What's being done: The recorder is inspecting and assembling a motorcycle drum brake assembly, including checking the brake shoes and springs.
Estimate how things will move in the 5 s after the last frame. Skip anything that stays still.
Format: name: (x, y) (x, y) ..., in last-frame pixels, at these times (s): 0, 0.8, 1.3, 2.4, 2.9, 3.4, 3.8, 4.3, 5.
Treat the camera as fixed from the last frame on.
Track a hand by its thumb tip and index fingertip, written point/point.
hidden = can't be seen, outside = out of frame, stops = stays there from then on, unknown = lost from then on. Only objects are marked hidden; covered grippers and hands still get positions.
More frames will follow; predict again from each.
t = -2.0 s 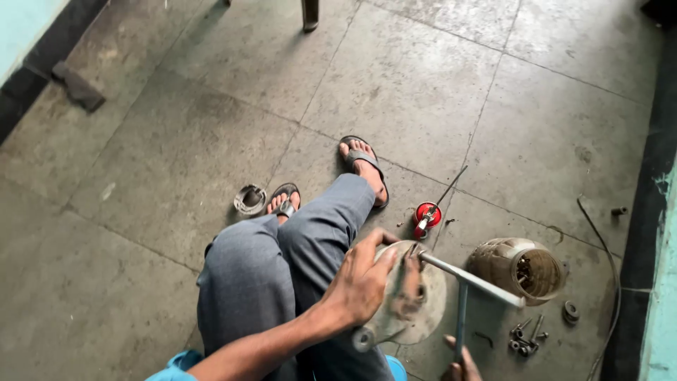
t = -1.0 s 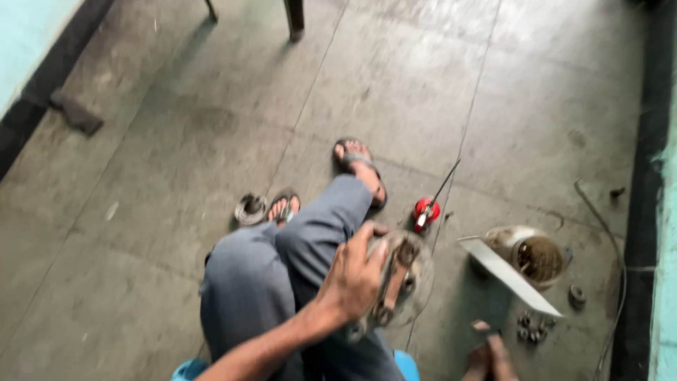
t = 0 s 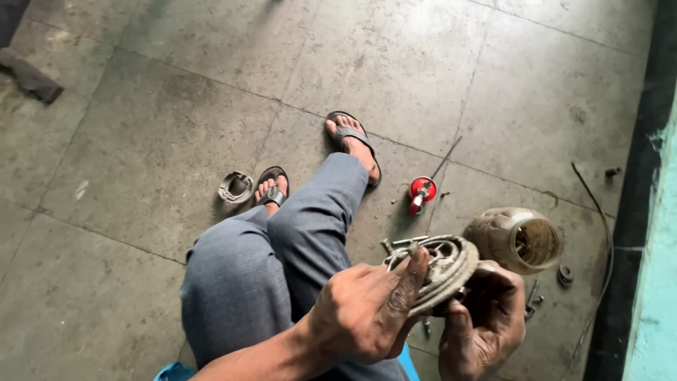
round metal drum brake backing plate with lever: (436, 275) (414, 289) (425, 272) (434, 283) (421, 297) (414, 302) (376, 272) (317, 128) (314, 166)
left hand: (415, 298)/(416, 250) (413, 331)/(388, 236) (410, 328)/(387, 232) (403, 328)/(411, 250) (410, 287)/(382, 293) (393, 269)/(383, 318) (363, 196)/(352, 246) (321, 127)/(293, 143) (292, 128)/(296, 174)
right hand: (466, 314)/(476, 276) (432, 318)/(462, 284) (485, 316)/(464, 274) (498, 303)/(477, 268) (483, 318)/(463, 269) (429, 339)/(456, 287) (400, 238)/(406, 226) (367, 84)/(361, 108) (332, 139)/(335, 126)

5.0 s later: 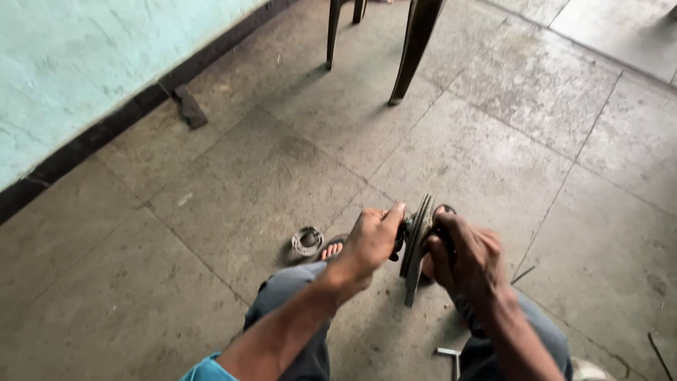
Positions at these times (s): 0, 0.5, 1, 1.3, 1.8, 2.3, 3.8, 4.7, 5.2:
round metal drum brake backing plate with lever: (417, 243) (422, 227) (425, 234) (418, 252) (412, 241) (425, 252) (418, 255) (414, 251) (416, 256)
left hand: (405, 209)/(399, 245) (443, 227)/(410, 242) (419, 216)/(401, 243) (402, 213)/(390, 254) (422, 234)/(398, 250) (411, 225)/(399, 257) (408, 219)/(405, 262) (415, 228)/(391, 257) (411, 225)/(386, 259)
right hand: (442, 228)/(442, 218) (460, 218)/(447, 234) (454, 232)/(447, 220) (433, 245)/(444, 224) (446, 224)/(429, 255) (450, 250)/(443, 237) (429, 257)/(440, 245) (448, 245)/(438, 239) (460, 266)/(458, 244)

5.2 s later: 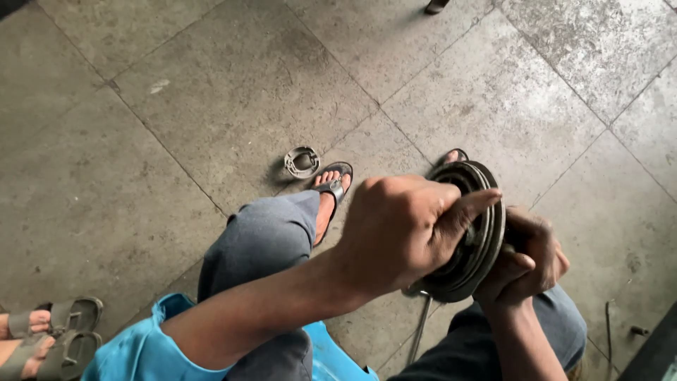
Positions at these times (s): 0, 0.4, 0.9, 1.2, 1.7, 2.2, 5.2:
round metal drum brake backing plate with lever: (465, 231) (478, 241) (468, 208) (472, 226) (476, 198) (487, 214) (394, 127)
left hand: (493, 199)/(430, 230) (502, 194)/(454, 232) (501, 215)/(446, 223) (491, 206)/(437, 225) (501, 196)/(451, 211) (498, 200)/(458, 229) (376, 147)/(375, 109)
right hand: (520, 253)/(506, 218) (550, 243)/(512, 217) (543, 193)/(502, 214) (532, 199)/(492, 212) (540, 189)/(505, 214) (547, 209)/(514, 210) (400, 145)/(406, 135)

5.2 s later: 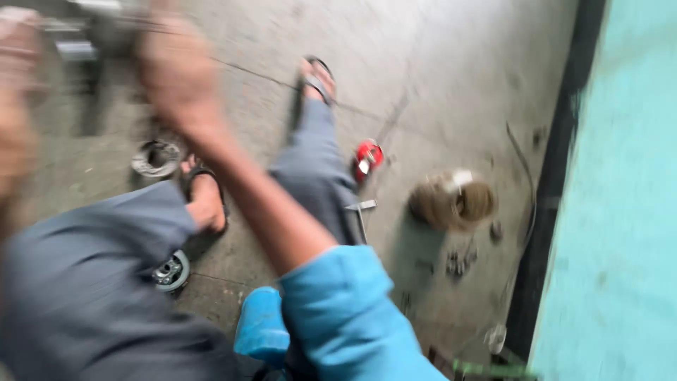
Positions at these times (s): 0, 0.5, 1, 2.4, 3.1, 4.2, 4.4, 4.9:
round metal drum brake backing plate with lever: (90, 32) hidden hidden (203, 111) (199, 132) (249, 169) (249, 174) (218, 163)
right hand: (151, 51)/(149, 34) (235, 99)/(241, 97) (229, 128)/(232, 139) (215, 60)/(214, 72) (213, 66)/(209, 106) (253, 73)/(233, 92) (247, 71)/(223, 99) (193, 152)/(219, 114)

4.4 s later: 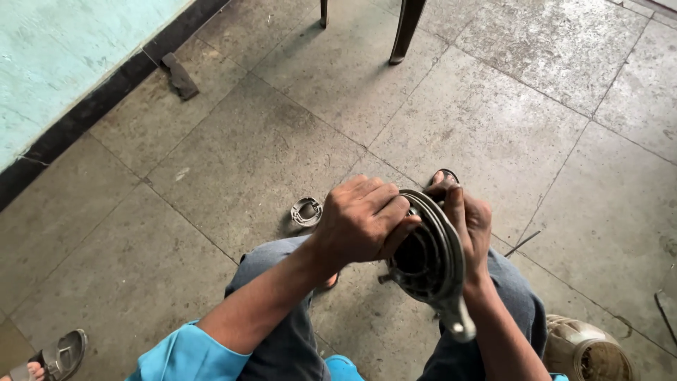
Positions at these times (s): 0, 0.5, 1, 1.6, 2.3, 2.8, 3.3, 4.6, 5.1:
round metal drum brake backing plate with lever: (428, 250) (404, 234) (417, 229) (413, 222) (419, 219) (418, 228) (411, 226) (418, 229) (414, 210)
left hand: (422, 220)/(394, 213) (389, 200)/(379, 227) (408, 199)/(391, 204) (396, 196)/(400, 220) (406, 202)/(390, 223) (410, 216)/(387, 216) (393, 196)/(375, 231) (414, 199)/(395, 210) (402, 199)/(389, 202)
right hand: (457, 187)/(423, 197) (410, 221)/(422, 205) (461, 181)/(430, 188) (424, 219)/(430, 204) (470, 193)/(446, 195) (460, 188)/(437, 195) (434, 220)/(431, 211) (466, 182)/(437, 198) (459, 180)/(439, 188)

